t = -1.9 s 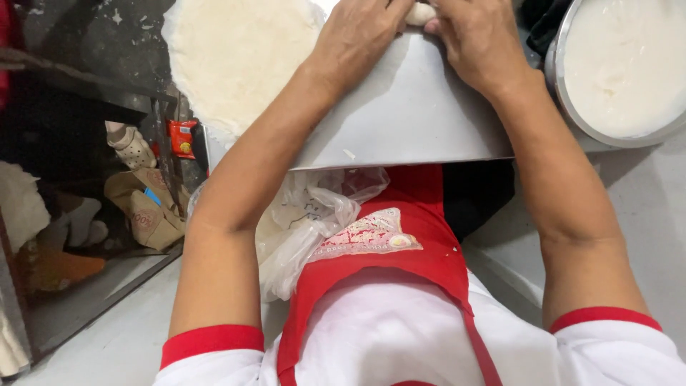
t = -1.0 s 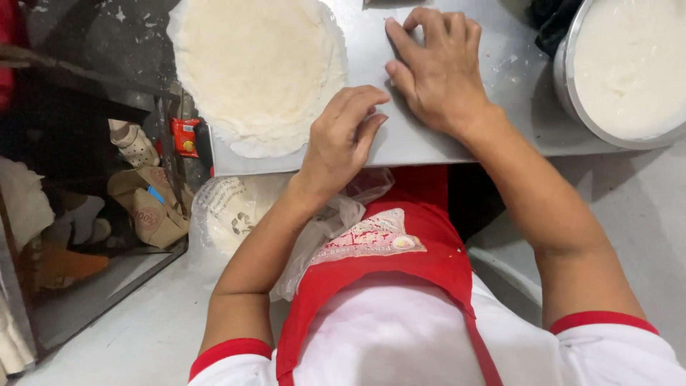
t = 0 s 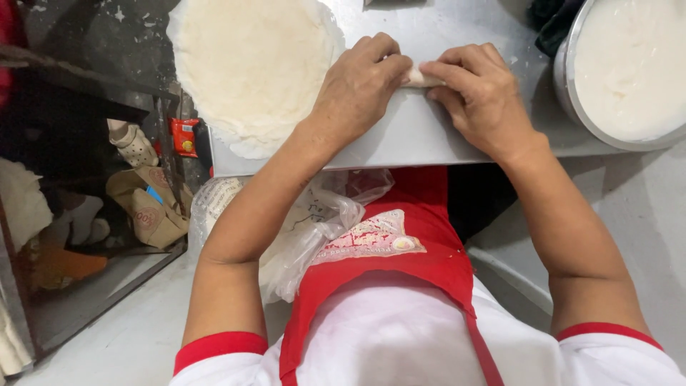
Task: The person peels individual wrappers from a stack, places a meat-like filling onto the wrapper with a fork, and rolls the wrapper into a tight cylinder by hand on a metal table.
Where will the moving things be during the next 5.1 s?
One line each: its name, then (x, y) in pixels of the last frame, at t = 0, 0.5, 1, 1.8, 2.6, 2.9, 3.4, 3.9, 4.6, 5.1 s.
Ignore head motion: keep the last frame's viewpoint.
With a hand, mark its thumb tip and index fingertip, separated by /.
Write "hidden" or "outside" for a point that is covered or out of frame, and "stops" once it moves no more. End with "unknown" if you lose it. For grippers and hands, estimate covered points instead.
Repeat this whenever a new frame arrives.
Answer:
stack of round wrappers: (255, 69) (255, 69) (255, 69) (251, 84) (284, 71) (301, 69) (254, 69) (256, 64) stops
thin round wrapper: hidden hidden hidden hidden hidden hidden (471, 69) (405, 82) (399, 68) (403, 69)
left hand: (405, 75)/(403, 69) (396, 64)/(401, 39) (293, 49)/(292, 27) (238, 69)/(209, 46) (290, 59)/(294, 44) (318, 62)/(293, 42) (192, 66)/(198, 53) (350, 110)/(334, 53) (373, 122)/(313, 42) (360, 106)/(352, 71)
right hand: (432, 82)/(427, 65) outside/(497, 12) outside/(525, 3) (233, 88)/(244, 58) (307, 60)/(310, 58) (320, 71)/(317, 66) (514, 42)/(503, 4) (404, 82)/(400, 73) (385, 117)/(387, 117) (392, 105)/(395, 100)

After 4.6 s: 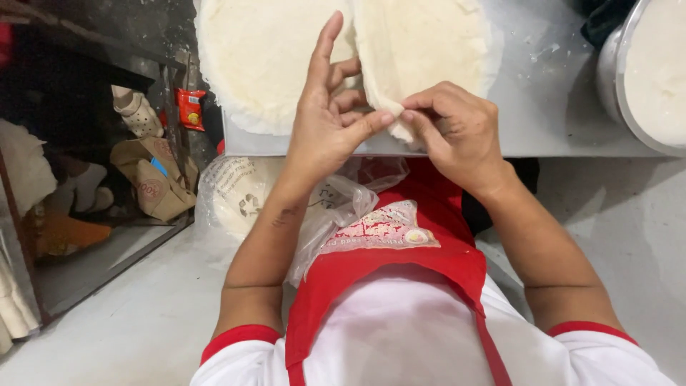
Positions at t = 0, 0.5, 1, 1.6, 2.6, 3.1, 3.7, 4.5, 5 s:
thin round wrapper: (427, 56) (431, 57) (425, 68) (469, 68) (455, 45) (439, 53) (437, 55) (442, 50) (442, 50)
thin round wrapper: hidden hidden (375, 94) (367, 72) (292, 43) stops
left hand: (393, 114)/(333, 21) (381, 95)/(375, 57) (362, 92)/(361, 45) (333, 18)/(333, 24) (389, 71)/(400, 51) (423, 79)/(405, 75) (434, 106)/(415, 91) (417, 99)/(402, 65) (426, 98)/(414, 65)
right hand: (405, 109)/(408, 109) (415, 96)/(417, 91) (441, 80)/(440, 56) (528, 12)/outside (386, 88)/(412, 44) (417, 82)/(426, 79) (425, 104)/(444, 55) (450, 102)/(445, 57) (435, 97)/(454, 61)

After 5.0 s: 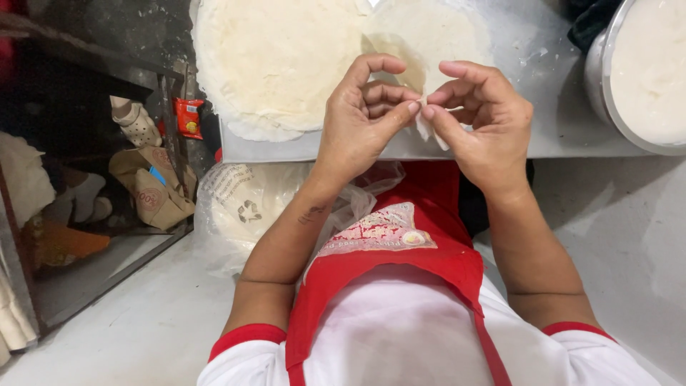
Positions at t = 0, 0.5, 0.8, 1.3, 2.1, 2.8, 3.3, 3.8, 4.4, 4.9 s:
thin round wrapper: (431, 59) (429, 58) (430, 58) (432, 57) (440, 55) (450, 85) (454, 78) (456, 78) (459, 79) (448, 96)
left hand: (417, 105)/(404, 73) (415, 104)/(403, 65) (417, 105)/(402, 56) (418, 108)/(408, 59) (412, 103)/(399, 61) (377, 89)/(363, 50) (404, 114)/(394, 70) (411, 111)/(415, 71) (414, 109)/(411, 76) (406, 100)/(418, 84)
right hand: (426, 104)/(443, 69) (428, 102)/(450, 65) (430, 102)/(450, 69) (443, 96)/(463, 73) (429, 117)/(434, 91) (414, 124)/(425, 120) (417, 112)/(423, 94) (421, 107)/(440, 87) (434, 105)/(454, 83) (454, 101)/(451, 78)

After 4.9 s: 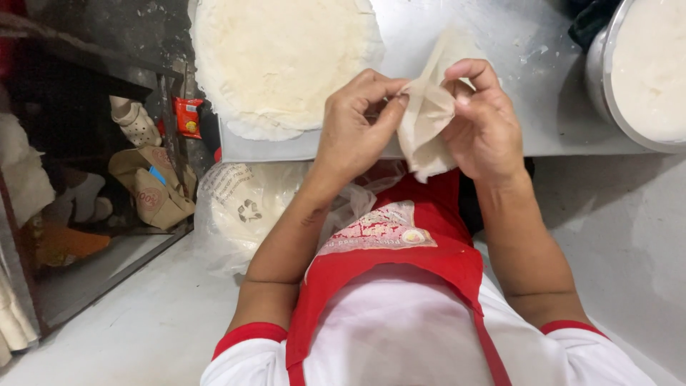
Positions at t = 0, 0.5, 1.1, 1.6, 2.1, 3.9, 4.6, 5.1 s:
thin round wrapper: (448, 94) (443, 84) (445, 102) (455, 94) (459, 87) (439, 66) (443, 82) (446, 94)
thin round wrapper: hidden hidden (377, 131) (387, 131) (394, 115) (282, 50) stops
left hand: (406, 99)/(418, 82) (425, 112)/(402, 46) (345, 109)/(380, 73) (403, 80)/(398, 80) (406, 78)/(410, 72) (417, 145)/(403, 119) unknown
right hand: (455, 99)/(452, 76) (438, 85)/(435, 84) (460, 75)/(456, 65) (471, 61)/(463, 65) (435, 98)/(476, 38) (495, 85)/(489, 66) unknown

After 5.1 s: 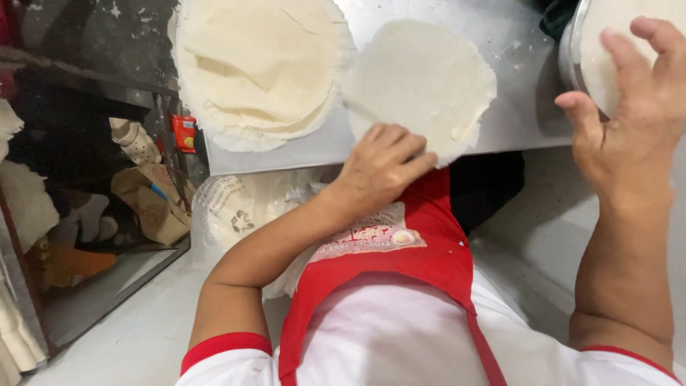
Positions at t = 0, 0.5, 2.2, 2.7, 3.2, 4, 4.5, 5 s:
thin round wrapper: (420, 91) (400, 102) (413, 100) stops
metal fork: hidden hidden hidden hidden (520, 64) (470, 129) (460, 126) (444, 103)
portion of brown meat filling: hidden hidden hidden hidden (452, 61) (403, 121) stops
left hand: (424, 151)/(429, 157) (391, 154)/(393, 157) (410, 162)/(402, 160) (413, 158)/(404, 158) (400, 146)/(402, 157) stops
right hand: (567, 97)/(594, 47) (387, 120)/(399, 43) unknown

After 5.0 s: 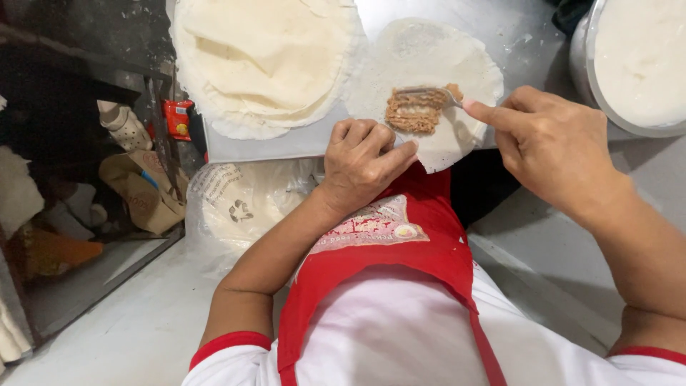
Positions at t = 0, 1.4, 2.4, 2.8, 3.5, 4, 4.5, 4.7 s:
thin round wrapper: (424, 90) (442, 69) (433, 59) (443, 62) (417, 57) (426, 57) (430, 59) (432, 54)
left hand: (412, 138)/(408, 148) (427, 60)/(420, 50) (433, 89)/(425, 82) (416, 77)/(448, 83) (376, 85)/(383, 79) (409, 80)/(416, 89) (422, 63)/(401, 67) (412, 67)/(407, 68)
right hand: (514, 117)/(470, 109) outside/(596, 13) (436, 83)/(436, 86) (480, 91)/(479, 83) (435, 95)/(402, 78) (429, 98)/(429, 81) (440, 68)/(431, 68) (443, 59)/(433, 59)

